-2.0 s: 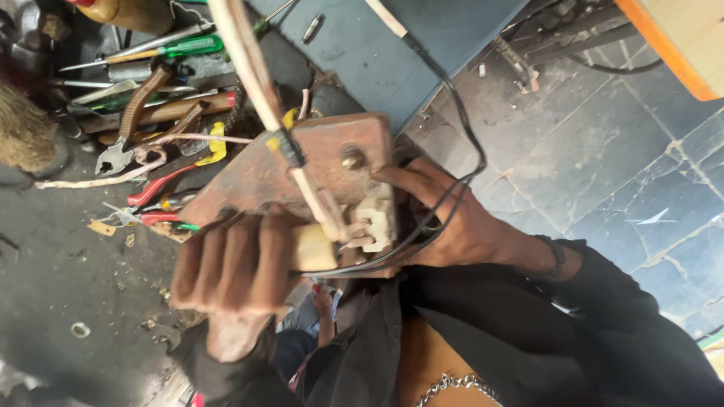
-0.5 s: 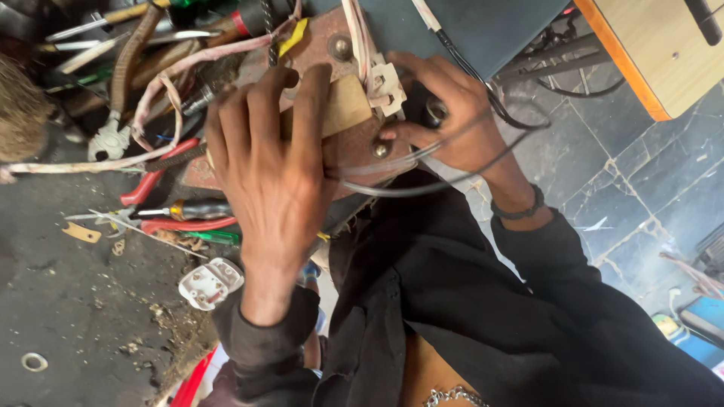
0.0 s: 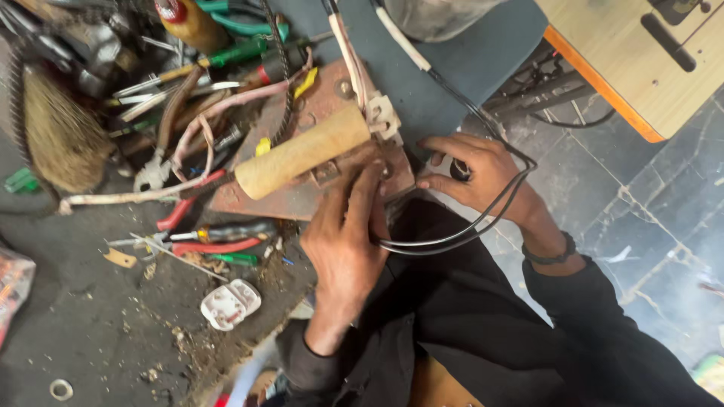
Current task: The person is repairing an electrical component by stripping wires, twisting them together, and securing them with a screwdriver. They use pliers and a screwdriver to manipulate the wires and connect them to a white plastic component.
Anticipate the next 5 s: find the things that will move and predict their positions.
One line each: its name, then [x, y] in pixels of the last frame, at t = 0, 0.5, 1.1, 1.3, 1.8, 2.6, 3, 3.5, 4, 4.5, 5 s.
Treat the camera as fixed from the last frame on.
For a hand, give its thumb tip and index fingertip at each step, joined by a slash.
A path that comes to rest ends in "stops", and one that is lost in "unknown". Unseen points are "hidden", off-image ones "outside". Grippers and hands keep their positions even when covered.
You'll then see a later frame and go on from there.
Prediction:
black two-wire power cord: [466, 234] [486, 267] [481, 251] [467, 231] [462, 250] [486, 260] [453, 256] [434, 243] [473, 228] [443, 193] [464, 191]
roll of black electrical tape: [460, 170] [475, 164] [482, 197] [541, 211] [558, 210] [583, 224] [598, 233] [580, 213] [565, 195] [548, 156] [543, 175]
left hand: [374, 189]/[374, 165] [403, 203]/[401, 192] [393, 187]/[391, 173] [376, 179]/[373, 165] [370, 210]/[370, 189] [402, 301]/[402, 282] [340, 320]/[336, 303] [364, 310]/[339, 264] [430, 266]/[435, 246] [375, 238]/[370, 222] [446, 219]/[428, 172]
right hand: [420, 188]/[420, 143] [443, 188]/[436, 145] [449, 207]/[456, 170] [498, 218]/[500, 202] [505, 208]/[507, 189] [532, 245]/[552, 218] [512, 235]/[526, 208] [477, 229]/[467, 218] [501, 212]/[502, 187] [497, 163]/[492, 146] [483, 198]/[484, 173]

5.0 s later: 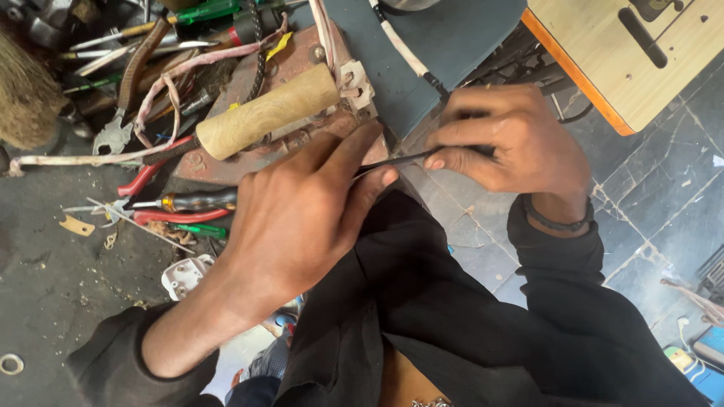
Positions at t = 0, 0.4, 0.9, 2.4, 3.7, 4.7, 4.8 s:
black two-wire power cord: [407, 158] [430, 158] [426, 132] [347, 125] [347, 126] [357, 129] [344, 129]
roll of black electrical tape: [484, 149] [514, 141] [542, 102] [538, 354] hidden [545, 369] [537, 362]
left hand: [384, 178]/[369, 131] [395, 177]/[375, 197] [364, 165]/[372, 173] [289, 167]/[292, 159] [279, 168]/[283, 157] [288, 176]/[289, 158] [281, 172]/[285, 155]
right hand: [429, 171]/[431, 146] [456, 161]/[462, 137] [485, 111]/[493, 104] [561, 358]/[547, 348] [590, 401]/[601, 405] [594, 392]/outside [537, 350]/[624, 349]

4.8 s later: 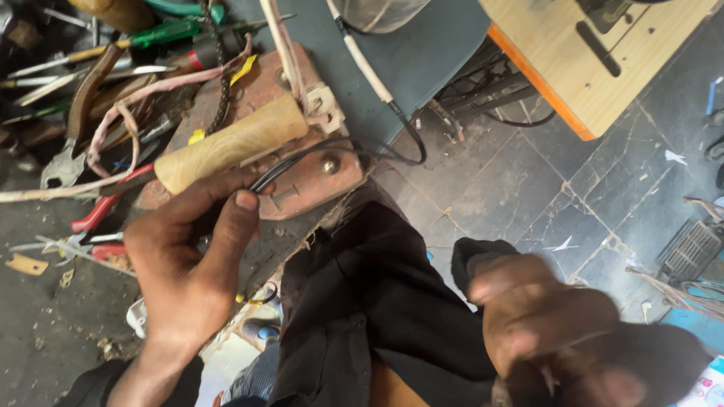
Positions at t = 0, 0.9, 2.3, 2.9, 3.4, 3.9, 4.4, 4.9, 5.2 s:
black two-wire power cord: [311, 151] [318, 157] [334, 167] [377, 155] [364, 161] [351, 162] [358, 175] [360, 171] [352, 166]
roll of black electrical tape: [507, 392] hidden [445, 139] [416, 120] [416, 109] [540, 53] [341, 185] [326, 158] [325, 187]
left hand: [246, 199]/[250, 180] [249, 207]/[255, 186] [235, 214]/[246, 200] [347, 176]/[349, 167] [324, 189]/[322, 174] [292, 187]/[302, 181] [319, 184]/[311, 150] [323, 180]/[311, 136] [299, 168]/[302, 162]
right hand: [507, 377]/[586, 380] outside [407, 154]/[426, 147] [404, 140]/[415, 133] [408, 137]/[420, 132] [493, 109]/[500, 89] [341, 198]/[328, 187] [338, 185]/[331, 176] [332, 211]/[326, 193]

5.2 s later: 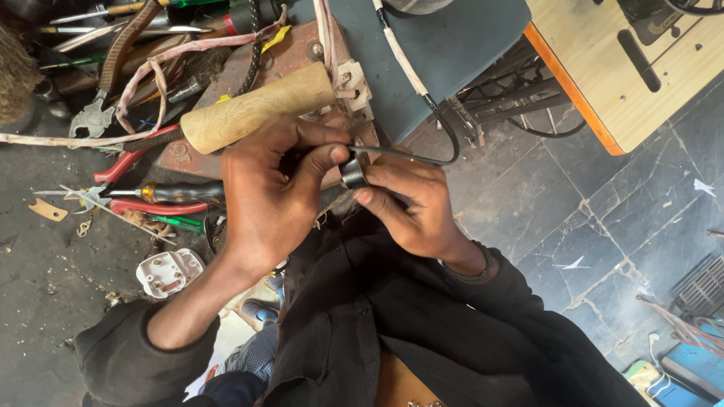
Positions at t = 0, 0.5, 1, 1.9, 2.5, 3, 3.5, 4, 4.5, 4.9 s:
black two-wire power cord: [385, 151] [365, 175] [392, 158] [410, 164] [431, 106] [475, 75] [420, 134] [437, 144] [453, 158] [447, 145]
roll of black electrical tape: [353, 171] [389, 145] [360, 155] [391, 190] [388, 151] [364, 309] [485, 177] [512, 178] [573, 162] [582, 137]
left hand: [331, 147]/[335, 141] [352, 187]/[356, 174] [343, 140]/[320, 187] [364, 164]/[359, 163] [402, 102]/[396, 90] [416, 65]/[404, 75] [391, 139]/[381, 122] [422, 162]/[417, 152] [382, 192]/[391, 200] [363, 184]/[365, 181]
right hand: [358, 195]/[353, 176] [405, 154]/[394, 149] [362, 188]/[383, 149] [382, 202]/[382, 118] [415, 120]/[377, 136] [415, 170]/[405, 163] [453, 140]/[446, 127] [456, 142]/[462, 135] [517, 136]/[525, 126] [528, 122]/[536, 115]

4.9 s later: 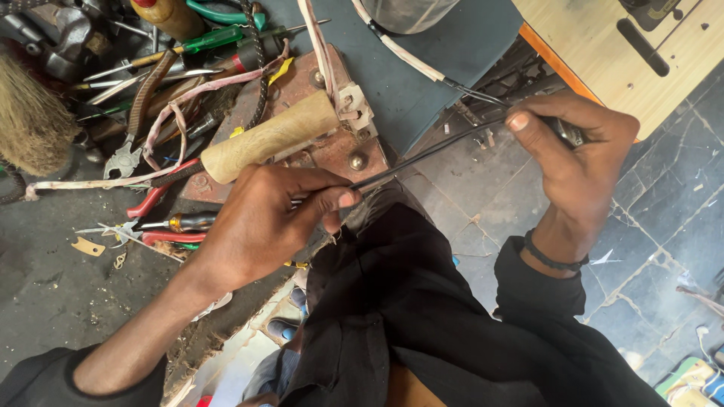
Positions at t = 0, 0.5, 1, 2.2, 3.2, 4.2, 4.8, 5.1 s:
black two-wire power cord: [430, 150] [411, 127] [403, 111] [394, 132] [431, 104] [396, 133] [386, 151] [387, 136]
roll of black electrical tape: [566, 132] [516, 351] hidden [431, 236] [343, 147] [356, 186] [347, 161] [362, 149]
left hand: [349, 194]/[353, 191] [336, 173]/[346, 172] [323, 175]/[333, 178] [329, 165]/[333, 150] [348, 185]/[327, 189] [329, 170]/[325, 165] [331, 156]/[313, 188] [348, 165]/[331, 177]
right hand: [510, 122]/[518, 114] [544, 376]/[552, 343] [506, 334]/[501, 352] [432, 245]/[423, 231] [370, 167]/[388, 143] [368, 214]/[363, 178] [329, 206]/[357, 131] [338, 191]/[355, 119]

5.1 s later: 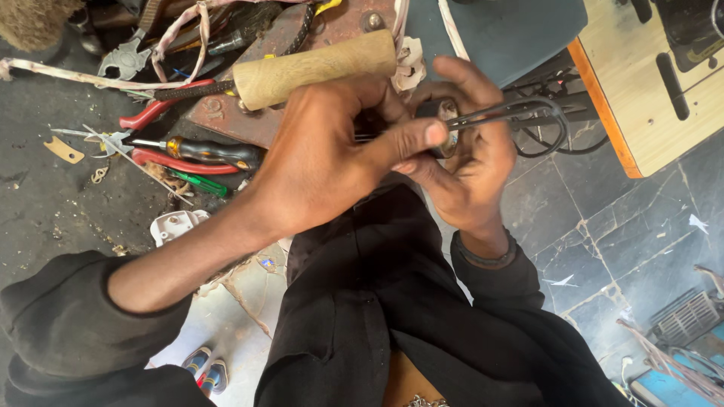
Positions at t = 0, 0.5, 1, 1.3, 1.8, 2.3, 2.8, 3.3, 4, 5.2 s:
black two-wire power cord: [486, 115] [533, 125] [508, 134] [494, 139] [517, 180] [468, 195] [465, 189] [459, 183] [447, 197] [397, 166]
roll of black electrical tape: [441, 122] [480, 139] [526, 159] [555, 172] [615, 210] [635, 198] [630, 192] [623, 182] hidden [455, 220]
left hand: [431, 137]/[399, 145] [488, 125]/[479, 100] unknown
right hand: [403, 162]/[441, 85] [472, 151]/[443, 137] [517, 160]/[516, 137] [524, 134]/[540, 93] [576, 161]/[578, 141] [592, 173]/[579, 158] [577, 159]/[582, 153] [567, 156]/[573, 148] [473, 194]/[484, 181] [407, 189]/[416, 162]

